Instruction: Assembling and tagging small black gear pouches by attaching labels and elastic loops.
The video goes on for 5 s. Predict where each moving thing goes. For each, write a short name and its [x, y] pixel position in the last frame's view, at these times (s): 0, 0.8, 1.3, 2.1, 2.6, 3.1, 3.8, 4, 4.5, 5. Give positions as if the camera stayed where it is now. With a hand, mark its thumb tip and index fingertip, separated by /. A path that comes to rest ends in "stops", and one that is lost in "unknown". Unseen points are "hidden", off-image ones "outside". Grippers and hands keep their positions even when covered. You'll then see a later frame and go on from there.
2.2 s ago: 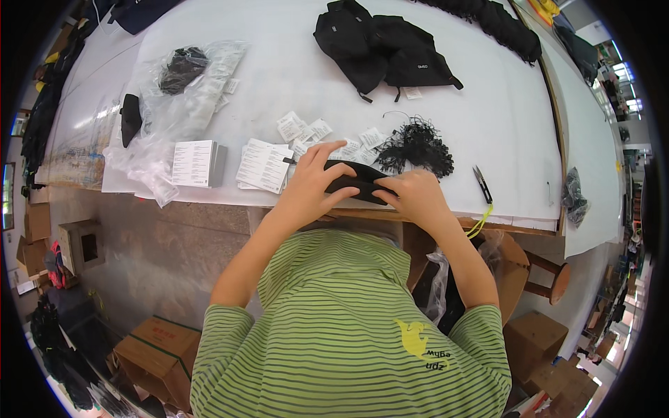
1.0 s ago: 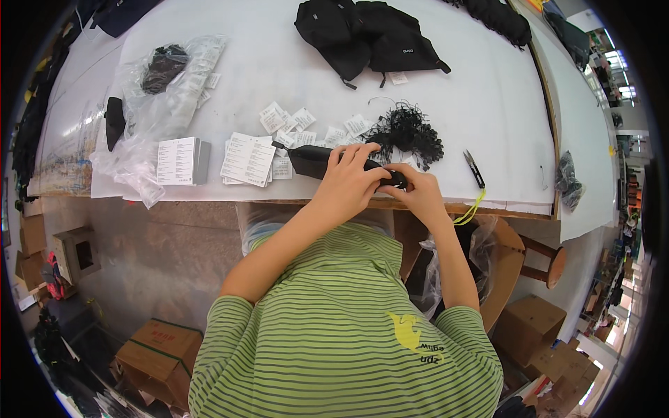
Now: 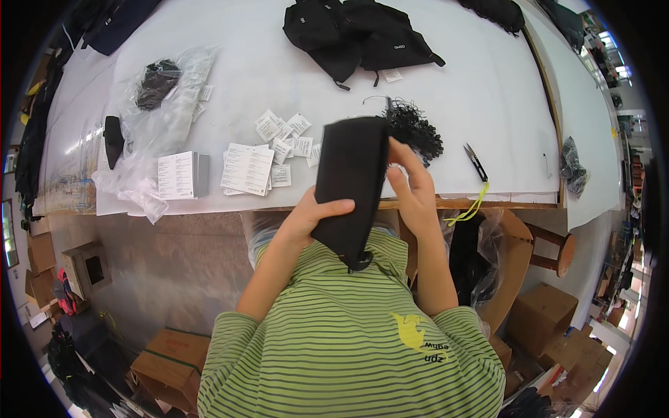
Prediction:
black zip pouch with loop: [350, 186] [340, 173] [328, 163] [320, 165] [331, 169] [333, 173] [302, 146] [328, 154] [334, 181] [451, 115]
left hand: [349, 200]/[349, 181] [341, 180]/[347, 174] [328, 169]/[340, 169] [318, 164]/[332, 166] [331, 174]/[341, 167] [328, 181]/[336, 171] [304, 158]/[316, 149] [305, 166]/[304, 142] [306, 159]/[286, 145] [354, 280]/[360, 244]
right hand: [381, 169]/[381, 142] [372, 179]/[374, 174] [352, 191]/[353, 194] [343, 208]/[345, 204] [348, 192]/[349, 189] [344, 190]/[344, 187] [343, 203]/[359, 160] [366, 193]/[368, 163] [390, 188]/[375, 168] [481, 141]/[475, 132]

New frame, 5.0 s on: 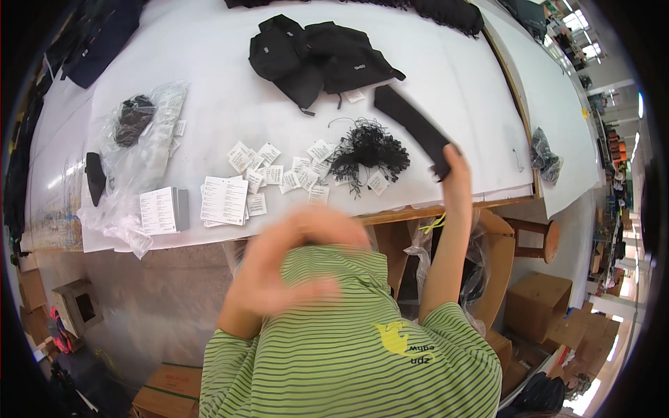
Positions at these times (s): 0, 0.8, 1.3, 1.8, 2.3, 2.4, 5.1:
black zip pouch with loop: [414, 125] [436, 103] stops
left hand: [327, 293]/[328, 260] outside outside outside [393, 230]/[387, 235] [391, 233]/[385, 238] [345, 239]/[347, 237]
right hand: [446, 146]/[440, 138] [451, 157]/[480, 144] [395, 279]/[418, 260] [377, 268]/[382, 260] [412, 281]/[415, 276] [411, 284]/[414, 279] [397, 150]/[397, 144]

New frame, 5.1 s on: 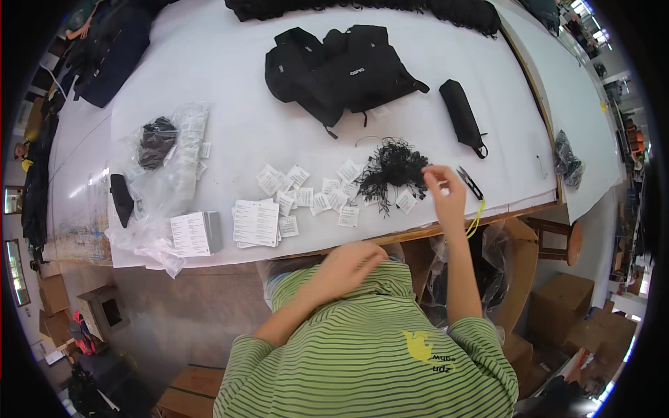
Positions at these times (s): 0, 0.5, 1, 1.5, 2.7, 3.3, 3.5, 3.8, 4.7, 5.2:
black zip pouch with red tab: hidden hidden hidden hidden hidden hidden hidden hidden [338, 178] [294, 184]
folded paper hang tag: [256, 223] [256, 223] [259, 222] [274, 234] [313, 240] [328, 264] [330, 232] [347, 226] [336, 241] [337, 221]
thin black tag string: hidden hidden [365, 119] [409, 133] [329, 221] [325, 240] [336, 223] [359, 222] [345, 236] [345, 219]
left hand: [376, 260]/[377, 257] [264, 227]/[236, 206] [256, 224]/[236, 216] [271, 228]/[259, 215] [316, 234]/[318, 222] [320, 238]/[320, 238] [322, 209]/[324, 210] [317, 106]/[317, 96] [296, 193]/[301, 191] [303, 217]/[308, 201]
right hand: [425, 170]/[425, 164] [368, 144]/[366, 141] [372, 131]/[374, 130] [409, 145]/[410, 147] [331, 226]/[334, 218] [329, 242]/[331, 239] [339, 231]/[339, 232] [356, 230]/[356, 233] [348, 239]/[347, 241] [345, 225]/[345, 225]

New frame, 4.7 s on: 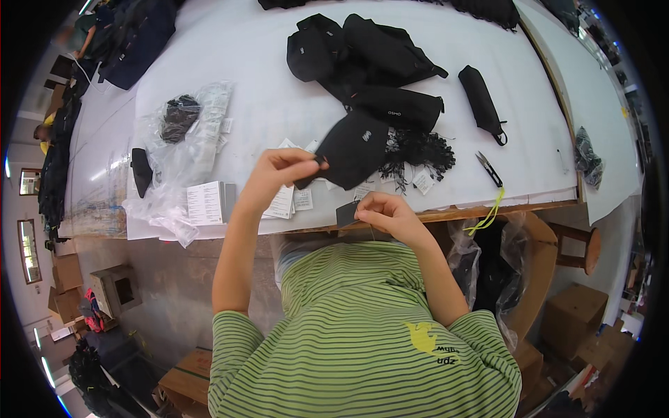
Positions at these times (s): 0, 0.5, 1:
black zip pouch with red tab: [352, 149] [309, 155] [314, 164]
folded paper hang tag: [348, 213] [351, 194] [364, 196]
thin black tag string: [358, 210] [359, 193] [345, 207]
left hand: [310, 162]/[315, 161] [317, 188]/[322, 173] [334, 211]/[335, 197]
right hand: [360, 214]/[359, 216] [359, 199]/[359, 200] [348, 214]/[348, 205]

